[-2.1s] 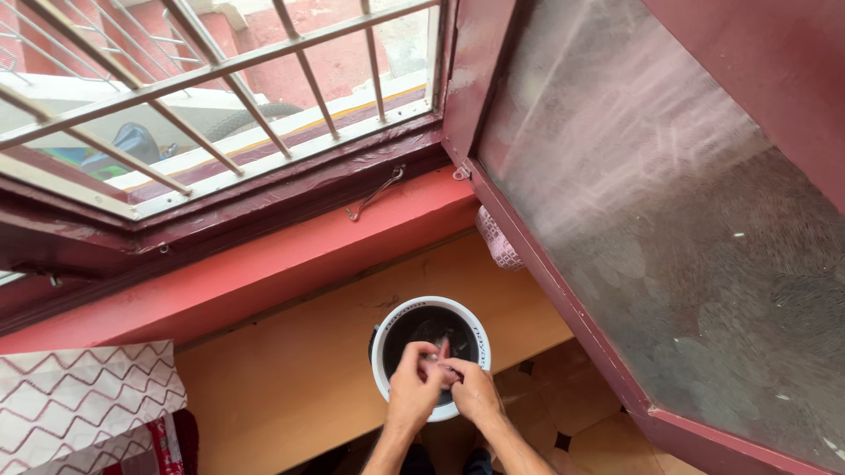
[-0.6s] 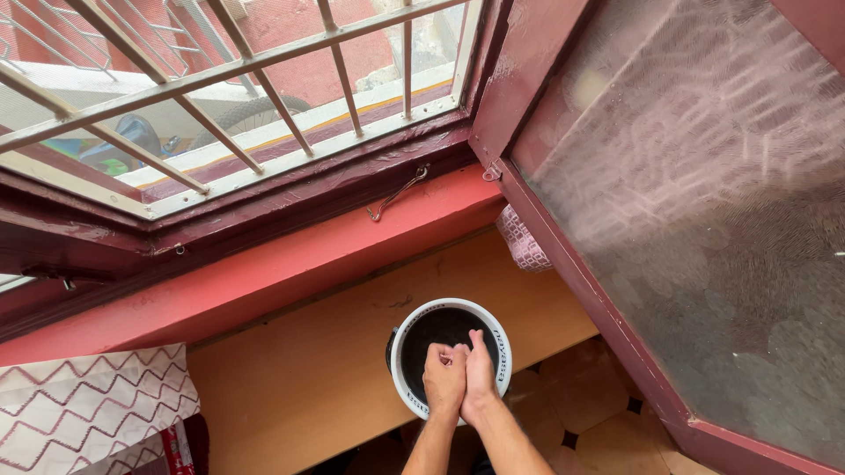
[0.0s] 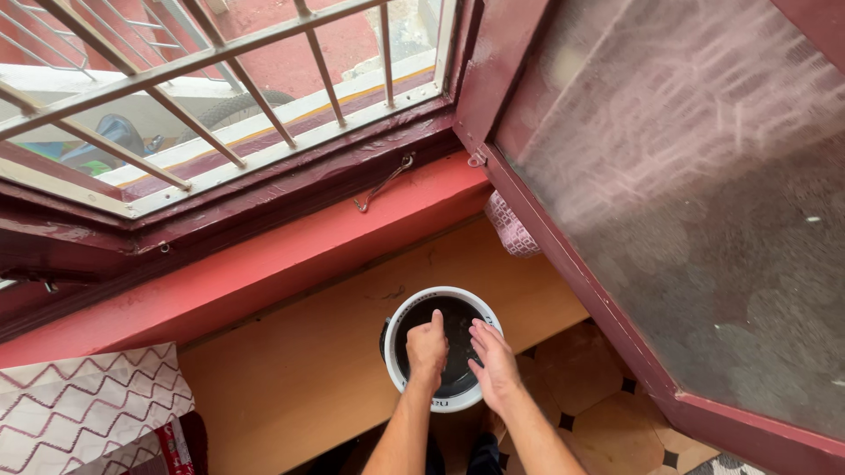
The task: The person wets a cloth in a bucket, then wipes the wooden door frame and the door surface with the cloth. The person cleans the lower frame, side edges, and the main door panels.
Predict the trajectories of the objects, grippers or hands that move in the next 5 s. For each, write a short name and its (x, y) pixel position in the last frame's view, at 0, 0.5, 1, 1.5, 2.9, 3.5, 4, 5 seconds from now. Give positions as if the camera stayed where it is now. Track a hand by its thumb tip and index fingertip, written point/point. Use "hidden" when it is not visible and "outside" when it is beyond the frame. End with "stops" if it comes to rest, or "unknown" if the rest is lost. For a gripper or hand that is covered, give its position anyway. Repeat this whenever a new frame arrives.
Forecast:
red checked cloth: hidden hidden hidden hidden (436, 433) outside outside outside
left hand: (436, 309)/(442, 342) (430, 304)/(442, 331) (412, 316)/(439, 326) (319, 340)/(350, 343) (409, 412)/(430, 410) outside/(454, 467) outside outside
right hand: (482, 327)/(474, 320) (476, 337)/(469, 331) (432, 326)/(423, 326) (354, 310)/(364, 347) (427, 419)/(424, 403) (469, 469)/(453, 437) outside outside

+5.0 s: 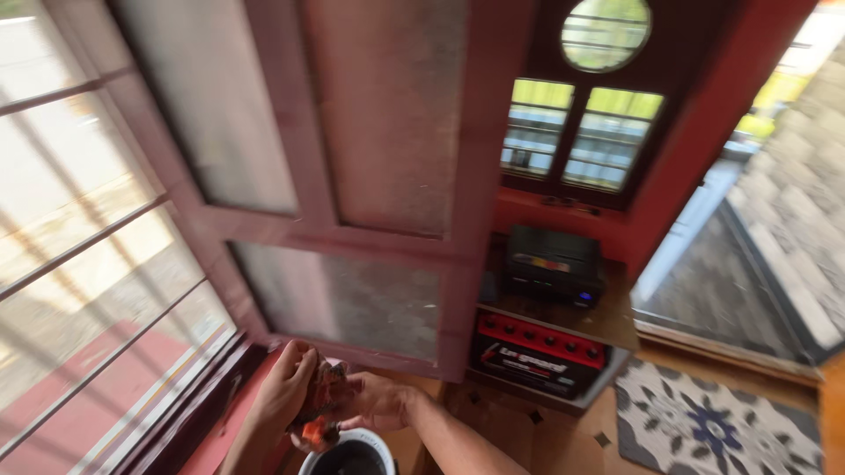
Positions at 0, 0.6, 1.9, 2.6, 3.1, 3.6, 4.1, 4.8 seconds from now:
red checked cloth: (325, 402) (588, 392) (710, 265) (678, 203) (681, 201) (689, 176) (695, 174) (661, 119)
left hand: (313, 351)/(320, 354) (579, 356)/(582, 312) (728, 236)/(701, 220) (649, 184)/(646, 179) (668, 174)/(656, 174) (681, 154)/(680, 153) (678, 147)/(670, 148) (646, 163)/(639, 166)
right hand: (332, 403)/(316, 395) (604, 377)/(581, 354) (727, 241)/(715, 244) (697, 185)/(686, 179) (689, 180)/(679, 182) (688, 168)/(679, 171) (699, 157)/(673, 164) (668, 112)/(657, 114)

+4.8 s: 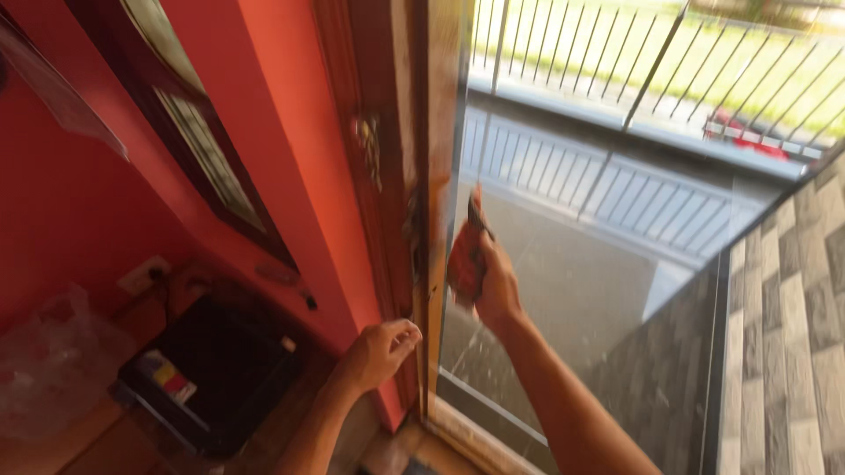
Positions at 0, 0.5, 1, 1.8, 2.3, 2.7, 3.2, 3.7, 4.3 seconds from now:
red checked cloth: (466, 257) (392, 345) (441, 379) (463, 460) (446, 470) outside outside outside outside
left hand: (414, 338)/(414, 336) (409, 340)/(411, 338) (414, 427)/(417, 424) outside outside outside outside outside outside
right hand: (484, 246)/(460, 245) (399, 336)/(406, 314) (434, 393)/(444, 363) (471, 452)/(468, 445) outside/(434, 462) outside outside outside outside

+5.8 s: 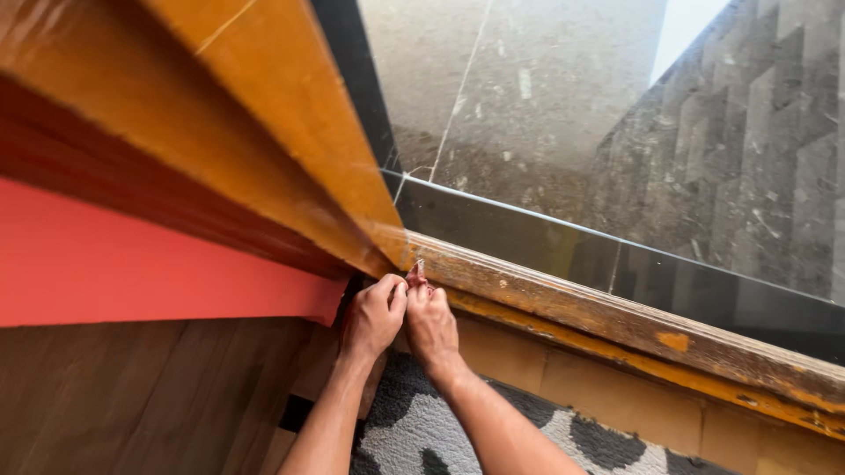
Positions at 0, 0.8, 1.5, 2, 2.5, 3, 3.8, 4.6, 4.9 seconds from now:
red checked cloth: (419, 277) (584, 316) outside (658, 333) (434, 289) (390, 275) (254, 56) hidden hidden
left hand: (402, 285)/(401, 285) (551, 284)/(551, 282) (659, 315)/(655, 312) (509, 271)/(506, 273) (396, 318)/(396, 320) (366, 324)/(367, 327) (151, 204)/(138, 185) unknown
right hand: (418, 302)/(413, 272) (588, 326)/(591, 292) outside (649, 349)/(660, 326) (441, 309)/(431, 283) (400, 279)/(390, 281) (252, 112)/(246, 27) unknown

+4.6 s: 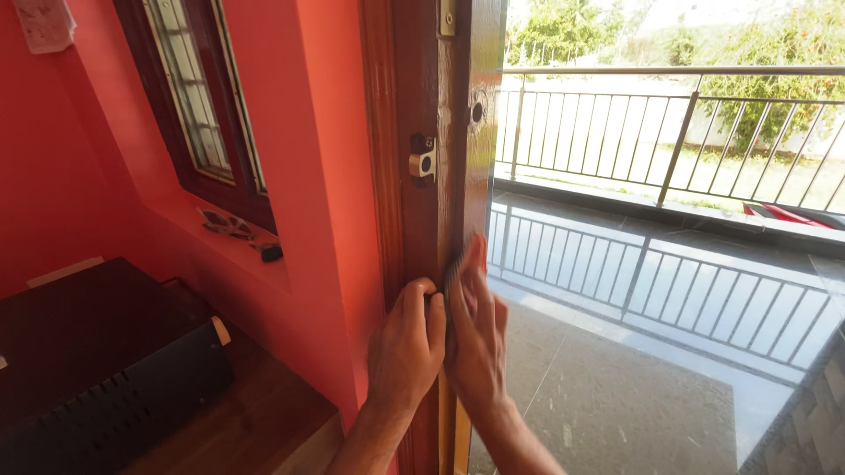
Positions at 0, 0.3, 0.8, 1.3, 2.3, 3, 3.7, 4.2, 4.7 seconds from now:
red checked cloth: (463, 268) (464, 214) (449, 199) (488, 348) outside outside outside outside outside
left hand: (436, 299)/(430, 292) (436, 282)/(423, 291) (429, 282)/(418, 293) (421, 398)/(418, 400) outside outside outside outside outside
right hand: (445, 310)/(452, 272) (454, 264)/(456, 219) (442, 218)/(439, 183) (473, 372)/(491, 339) outside outside outside outside outside

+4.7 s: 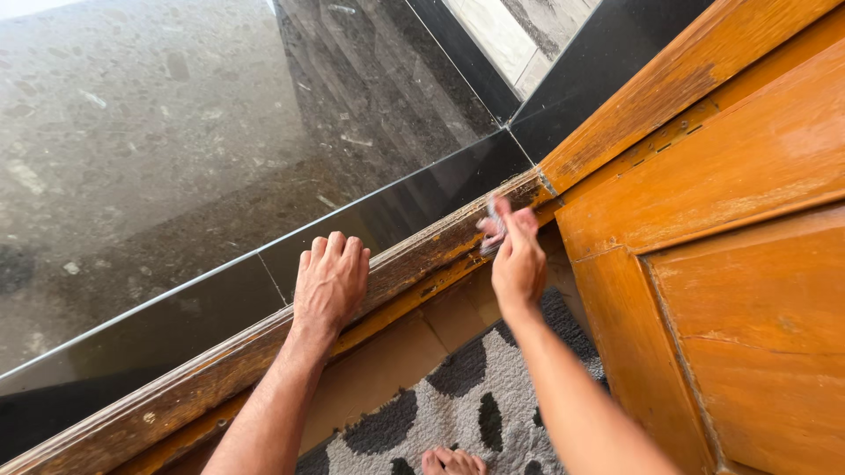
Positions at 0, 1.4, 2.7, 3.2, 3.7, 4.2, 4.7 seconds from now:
red checked cloth: (502, 226) (288, 341) (251, 394) outside hidden hidden hidden
left hand: (367, 252)/(355, 254) (247, 363)/(233, 362) outside outside unknown
right hand: (510, 235)/(509, 215) (296, 384)/(279, 350) (256, 413)/(228, 387) outside unknown

